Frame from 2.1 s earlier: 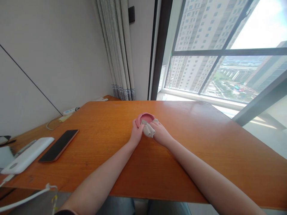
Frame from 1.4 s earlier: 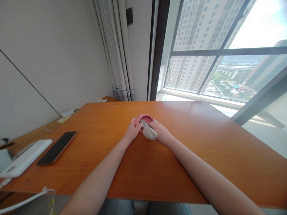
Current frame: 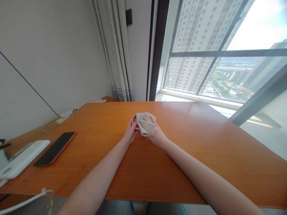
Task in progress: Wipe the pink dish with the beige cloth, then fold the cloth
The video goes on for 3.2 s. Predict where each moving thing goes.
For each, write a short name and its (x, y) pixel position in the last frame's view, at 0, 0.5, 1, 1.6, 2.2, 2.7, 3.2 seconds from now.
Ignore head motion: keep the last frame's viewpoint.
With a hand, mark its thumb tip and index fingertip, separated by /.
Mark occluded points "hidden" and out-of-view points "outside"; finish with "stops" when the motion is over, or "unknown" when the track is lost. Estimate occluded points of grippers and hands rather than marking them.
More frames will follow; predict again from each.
pink dish: (139, 124) (148, 127) (141, 123) (144, 128) (146, 133) (148, 129) (143, 125)
beige cloth: (146, 124) (157, 121) (154, 122) (150, 123) (151, 126) (153, 122) (147, 123)
left hand: (140, 120)/(139, 117) (140, 119)/(148, 120) (141, 120)/(141, 113) (140, 120)/(143, 117) (142, 122)/(147, 124) (143, 122)/(147, 117) (140, 120)/(141, 114)
right hand: (147, 132)/(141, 122) (155, 123)/(154, 115) unknown

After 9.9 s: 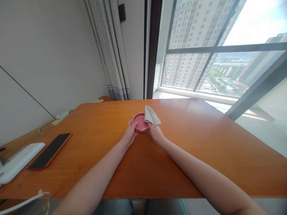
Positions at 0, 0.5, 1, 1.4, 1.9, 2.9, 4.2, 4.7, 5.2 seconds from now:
pink dish: (141, 123) (140, 124) (144, 129) (145, 130) (144, 126) (140, 124) (141, 127) (140, 125) (137, 122)
beige cloth: (152, 116) (151, 116) (149, 117) (150, 117) (151, 117) (148, 130) hidden (148, 134) (142, 136)
left hand: (138, 120)/(137, 118) (135, 118)/(138, 118) (139, 121)/(141, 120) (139, 120)/(143, 120) (139, 120)/(141, 120) (132, 118)/(136, 118) (134, 118)/(138, 119) (135, 119)/(137, 119) (129, 117)/(131, 115)
right hand: (148, 120)/(147, 115) (148, 120)/(146, 118) (149, 119)/(147, 116) (153, 118)/(150, 119) (151, 118)/(149, 117) (148, 120)/(145, 120) unknown

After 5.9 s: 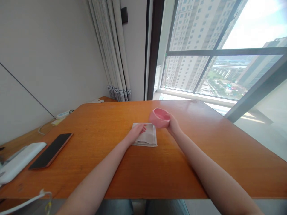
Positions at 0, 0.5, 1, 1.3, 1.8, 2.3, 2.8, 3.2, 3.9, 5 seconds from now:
pink dish: (160, 118) (173, 119) (184, 119) stops
beige cloth: (145, 136) (143, 135) (143, 134) (139, 130) (139, 125) (143, 127) (142, 130) (143, 131) (143, 130) (139, 124)
left hand: (145, 126)/(147, 126) (149, 146)/(151, 142) (138, 125)/(138, 126) (125, 120)/(125, 121) (140, 129)/(141, 126) (138, 135)/(140, 134) (140, 131)/(138, 135) (132, 126)/(131, 123) (128, 129)/(127, 126) (146, 128)/(149, 126)

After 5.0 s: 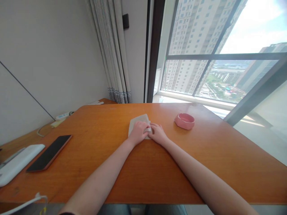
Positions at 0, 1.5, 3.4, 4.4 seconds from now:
pink dish: (185, 121) (185, 121) (184, 121) (107, 117)
beige cloth: (139, 126) (176, 143) (206, 147) (206, 147)
left hand: (146, 131)/(149, 129) (140, 130)/(141, 127) (145, 133)/(145, 135) (111, 125)/(107, 125)
right hand: (149, 134)/(147, 128) (189, 150)/(183, 141) (177, 121)/(181, 123) (146, 130)/(145, 121)

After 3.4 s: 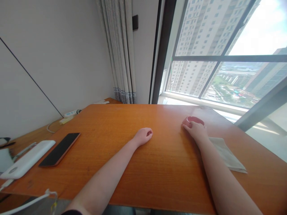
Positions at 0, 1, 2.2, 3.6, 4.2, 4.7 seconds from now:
pink dish: (194, 124) (115, 116) (99, 124) stops
beige cloth: (226, 155) (226, 155) hidden (83, 150) stops
left hand: (152, 135)/(152, 136) (118, 125)/(115, 125) (143, 141)/(144, 135) (117, 141)/(115, 136) (151, 130)/(152, 131) (151, 130)/(152, 131)
right hand: (186, 124)/(189, 127) (154, 132)/(153, 122) unknown

